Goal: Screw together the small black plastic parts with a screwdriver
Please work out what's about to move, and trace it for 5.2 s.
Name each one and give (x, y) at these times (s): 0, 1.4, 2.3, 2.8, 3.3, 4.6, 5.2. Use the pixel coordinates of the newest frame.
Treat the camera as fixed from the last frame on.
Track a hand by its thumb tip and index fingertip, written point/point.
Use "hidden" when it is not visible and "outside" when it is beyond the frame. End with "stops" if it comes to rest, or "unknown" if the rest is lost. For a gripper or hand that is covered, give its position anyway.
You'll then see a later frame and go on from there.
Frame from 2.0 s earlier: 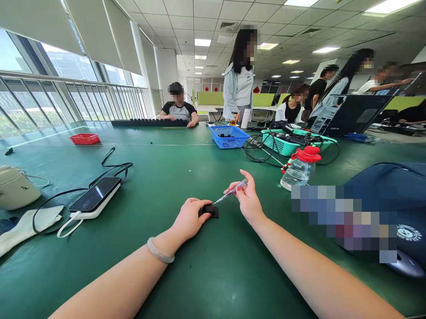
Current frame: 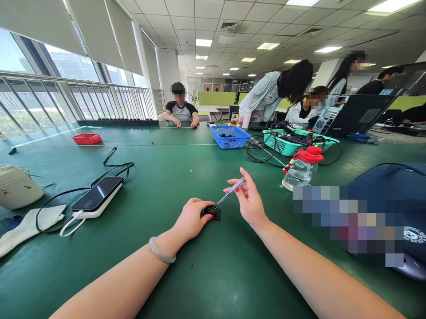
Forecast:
left hand: (210, 215)/(214, 204) (215, 222)/(218, 211) (215, 221)/(217, 210) (215, 221)/(217, 210) (215, 221)/(218, 210) (211, 217)/(215, 207) (211, 217)/(216, 207)
right hand: (236, 186)/(238, 170) (232, 185)/(238, 170) (229, 187)/(234, 175) (232, 186)/(235, 180) (231, 184)/(235, 183) (235, 183)/(240, 184) (237, 183)/(241, 181)

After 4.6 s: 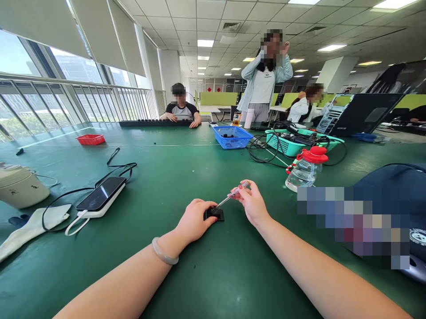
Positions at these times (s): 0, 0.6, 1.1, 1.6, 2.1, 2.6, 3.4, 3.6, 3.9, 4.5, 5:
clear-handled screwdriver: (233, 194) (236, 194) (236, 194) (236, 197) (237, 198) (234, 205) (238, 202) (238, 200) (236, 196) (235, 196) (228, 200)
left hand: (213, 218)/(218, 208) (214, 217)/(218, 208) (213, 217)/(217, 207) (212, 216)/(216, 206) (213, 216)/(216, 205) (212, 216)/(217, 206) (212, 216)/(214, 202) (212, 216)/(214, 202) (212, 216)/(214, 199) (213, 220)/(215, 204) (214, 220)/(217, 206)
right hand: (238, 183)/(242, 185) (240, 184)/(243, 181) (239, 185)/(243, 183) (237, 188)/(242, 189) (238, 191)/(243, 193) (233, 197)/(237, 198) (237, 197)/(241, 197) (238, 196)/(241, 196) (237, 191)/(238, 192) (239, 192)/(241, 183) (229, 201)/(225, 189)

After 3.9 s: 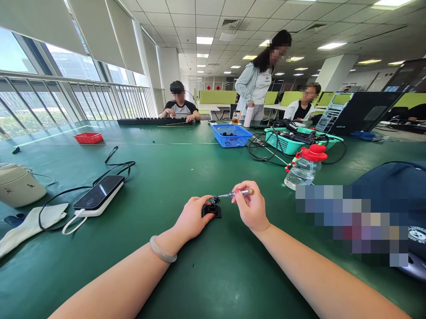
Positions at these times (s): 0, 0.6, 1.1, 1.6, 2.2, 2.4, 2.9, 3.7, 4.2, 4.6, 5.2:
clear-handled screwdriver: (235, 194) (234, 195) (226, 198) (233, 194) (231, 195) (237, 196) (230, 198) (219, 215) (228, 209) (223, 203) (233, 192)
left hand: (211, 214)/(213, 198) (212, 219)/(214, 202) (212, 219)/(216, 205) (213, 218)/(216, 204) (212, 218)/(216, 205) (213, 218)/(216, 204) (215, 220)/(218, 206) (216, 216)/(217, 219) (218, 221)/(219, 214) (216, 218)/(220, 211) (201, 206)/(209, 197)
right hand: (236, 190)/(237, 191) (238, 191)/(240, 181) (227, 200)/(223, 187) (234, 188)/(237, 179) (230, 192)/(234, 178) (235, 190)/(239, 177) (226, 200)/(226, 184) (214, 219)/(208, 211) (226, 211)/(224, 201) (220, 205)/(216, 198) (235, 193)/(235, 187)

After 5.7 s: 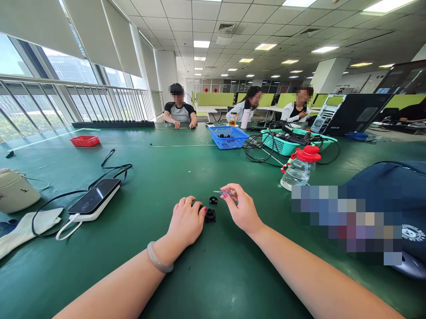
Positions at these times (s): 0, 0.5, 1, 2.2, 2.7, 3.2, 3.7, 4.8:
clear-handled screwdriver: (226, 192) (225, 194) (227, 194) (229, 198) (229, 196) (225, 203) (234, 199) (232, 200)
small round black plastic part: (213, 200) (213, 200) (212, 204) (209, 206) (209, 207) (208, 208) (209, 213) (209, 217)
left hand: (203, 207)/(203, 206) (212, 218)/(217, 211) (209, 215)/(212, 211) (205, 211)/(203, 199) (209, 215)/(207, 199) (209, 217)/(209, 202) (210, 218)/(211, 208) (211, 219)/(212, 214)
right hand: (225, 193)/(222, 191) (225, 193)/(223, 190) (227, 191)/(226, 190) (230, 194)/(228, 190) (231, 193)/(229, 188) (226, 201)/(223, 196) (239, 188)/(237, 187) (239, 181)/(241, 183)

